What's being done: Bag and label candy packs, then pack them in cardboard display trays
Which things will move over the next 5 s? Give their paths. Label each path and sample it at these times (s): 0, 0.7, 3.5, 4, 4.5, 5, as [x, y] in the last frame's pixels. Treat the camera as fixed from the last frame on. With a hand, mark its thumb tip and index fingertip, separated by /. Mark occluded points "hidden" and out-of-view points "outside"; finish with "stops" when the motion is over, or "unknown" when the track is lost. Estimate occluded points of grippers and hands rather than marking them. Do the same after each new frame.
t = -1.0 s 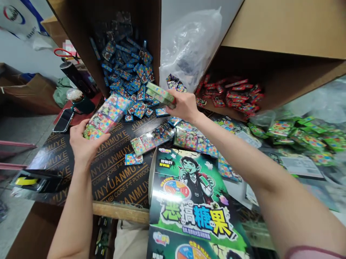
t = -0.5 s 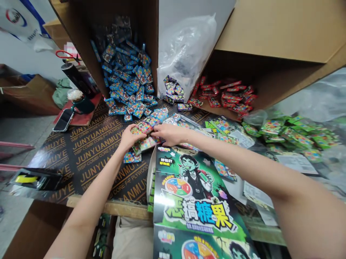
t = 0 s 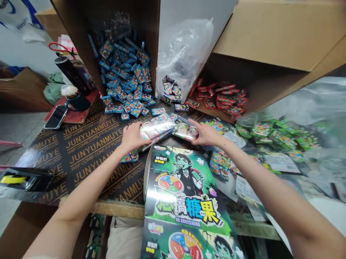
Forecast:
green printed cardboard display box: [181, 189] [181, 189] [176, 206] [177, 196] [178, 189] [179, 189]
stack of multicolored candy packs: [158, 129] [150, 132] hidden [182, 169] [173, 169] [173, 164]
left hand: [153, 140]/[145, 124] [142, 170]/[142, 168] [162, 150]/[145, 128] unknown
right hand: [192, 140]/[188, 121] [151, 132]/[139, 120] unknown

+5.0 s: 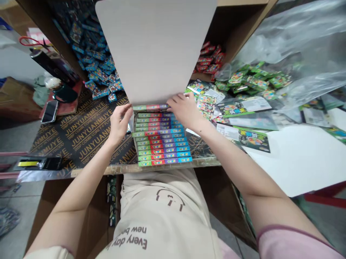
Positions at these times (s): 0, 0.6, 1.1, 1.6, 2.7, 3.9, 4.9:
green printed cardboard display box: [161, 135] [161, 134] [163, 137] [164, 136] [165, 129] [156, 126] [159, 125]
stack of multicolored candy packs: [157, 121] [157, 120] [158, 124] [159, 122] [163, 115] [152, 118] hidden
left hand: [135, 110]/[133, 105] [134, 113]/[134, 107] [139, 111]/[138, 115] [143, 110]/[140, 109] [150, 115]/[150, 112] [106, 80]/[129, 64] [144, 149]/[148, 133]
right hand: [167, 108]/[165, 106] [169, 106]/[166, 105] [167, 112]/[164, 113] [167, 109]/[165, 108] [175, 105]/[168, 105] [225, 114]/[193, 113] [177, 147]/[186, 151]

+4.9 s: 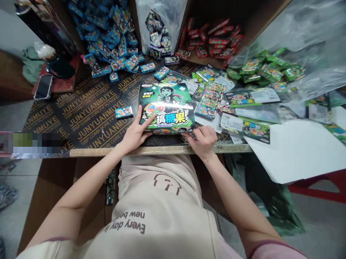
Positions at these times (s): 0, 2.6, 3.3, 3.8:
green printed cardboard display box: [166, 108] [154, 120] [154, 120] [153, 123]
left hand: [148, 132]/[153, 115] [51, 143]/[45, 144] [80, 150]/[65, 145] [152, 152]/[159, 134]
right hand: [182, 133]/[190, 137] [29, 142]/[37, 145] [96, 171]/[100, 171] [166, 169]/[164, 169]

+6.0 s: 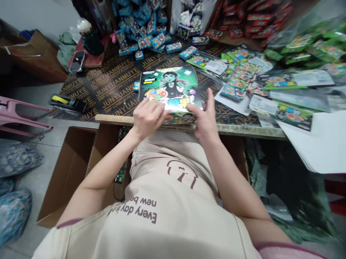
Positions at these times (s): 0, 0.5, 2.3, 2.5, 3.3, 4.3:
green printed cardboard display box: [169, 91] [146, 102] hidden [112, 174] hidden hidden
bagged multicolored candy pack: [239, 81] [239, 81] [239, 81] [239, 81] [242, 73] [183, 90]
left hand: [163, 110]/[161, 102] [100, 118]/[114, 116] unknown

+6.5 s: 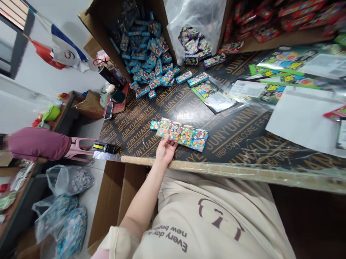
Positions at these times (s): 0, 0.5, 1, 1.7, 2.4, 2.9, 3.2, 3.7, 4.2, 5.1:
bagged multicolored candy pack: [182, 134] [181, 134] [179, 132] [193, 121] [192, 123] [185, 121] [188, 124] [200, 112] [193, 116] [185, 121]
left hand: [168, 136]/[168, 136] [168, 135]/[168, 135] [165, 135]/[166, 134] [173, 133]/[176, 134] [175, 135]/[176, 135] [181, 139]/[174, 133] [170, 137]/[164, 126] [186, 135]/[168, 112] [177, 133]/[161, 116] [176, 140]/[162, 119]

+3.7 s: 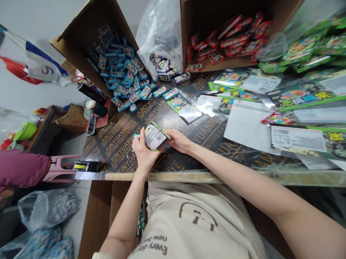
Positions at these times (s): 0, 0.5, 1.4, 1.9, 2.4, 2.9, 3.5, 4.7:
bagged multicolored candy pack: [155, 137] [150, 140] [149, 141] [152, 147] [152, 149] [152, 156] [149, 154] [148, 147]
left hand: [162, 146]/[144, 128] [155, 145]/[138, 131] [155, 152]/[141, 133] [158, 159]/[146, 140] [155, 161]/[144, 141] [153, 169]/[147, 147] [152, 167]/[144, 146] [153, 154]/[137, 140]
right hand: [161, 132]/[157, 135] [162, 141]/[155, 135] [161, 132]/[156, 130] [161, 142]/[158, 142] [161, 143]/[157, 145] [159, 147]/[163, 149] [158, 147]/[155, 150] [155, 148]/[152, 144]

